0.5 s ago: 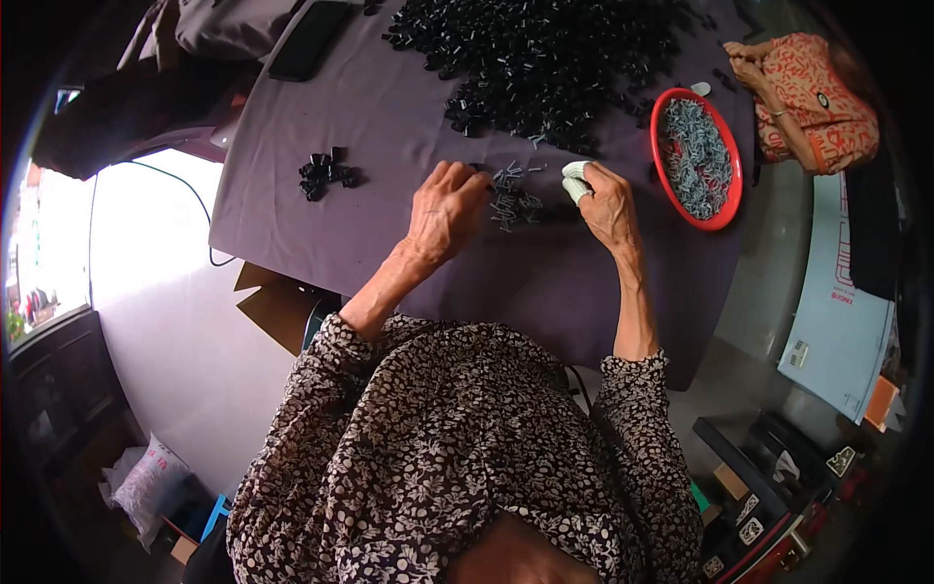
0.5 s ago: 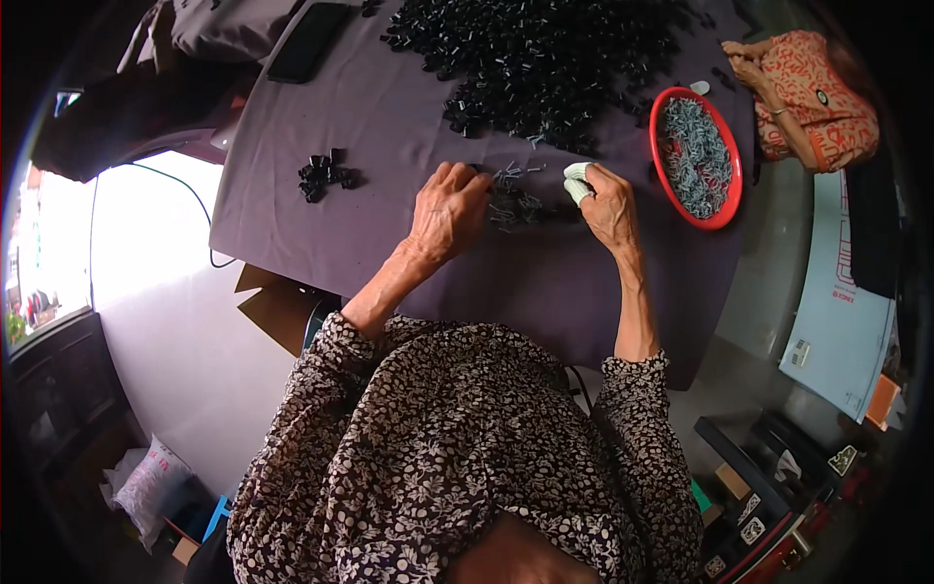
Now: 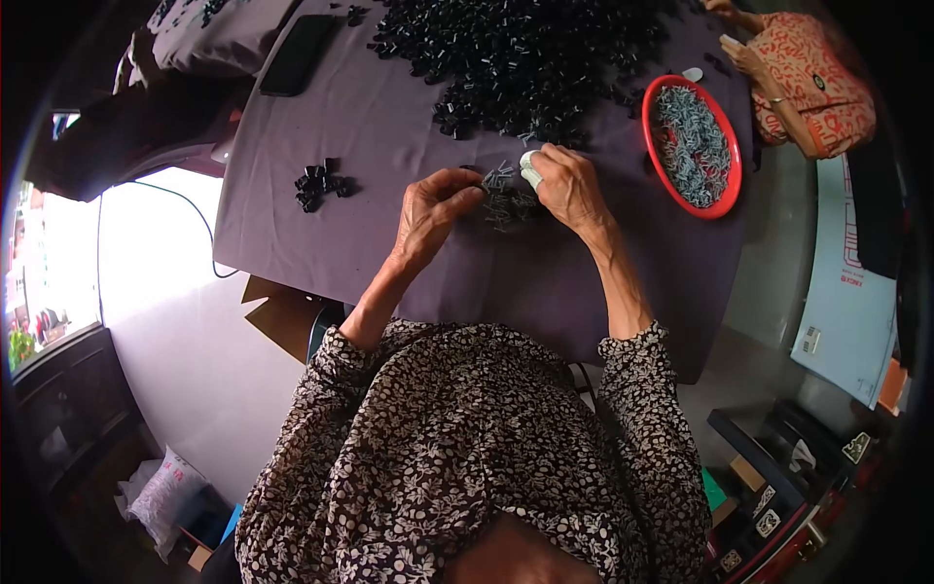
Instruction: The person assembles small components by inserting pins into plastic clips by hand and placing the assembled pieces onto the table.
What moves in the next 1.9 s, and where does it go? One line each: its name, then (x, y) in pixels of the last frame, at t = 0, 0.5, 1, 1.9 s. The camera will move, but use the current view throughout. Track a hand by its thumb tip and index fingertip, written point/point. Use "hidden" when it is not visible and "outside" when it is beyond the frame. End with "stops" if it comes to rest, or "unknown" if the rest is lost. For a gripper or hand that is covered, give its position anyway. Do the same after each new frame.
left hand: (478, 191)/(480, 182) (480, 183)/(487, 179) (476, 214)/(480, 201) (527, 167)/(531, 131)
right hand: (540, 169)/(538, 166) (540, 170)/(535, 161) (575, 181)/(568, 172) (613, 176)/(600, 171)

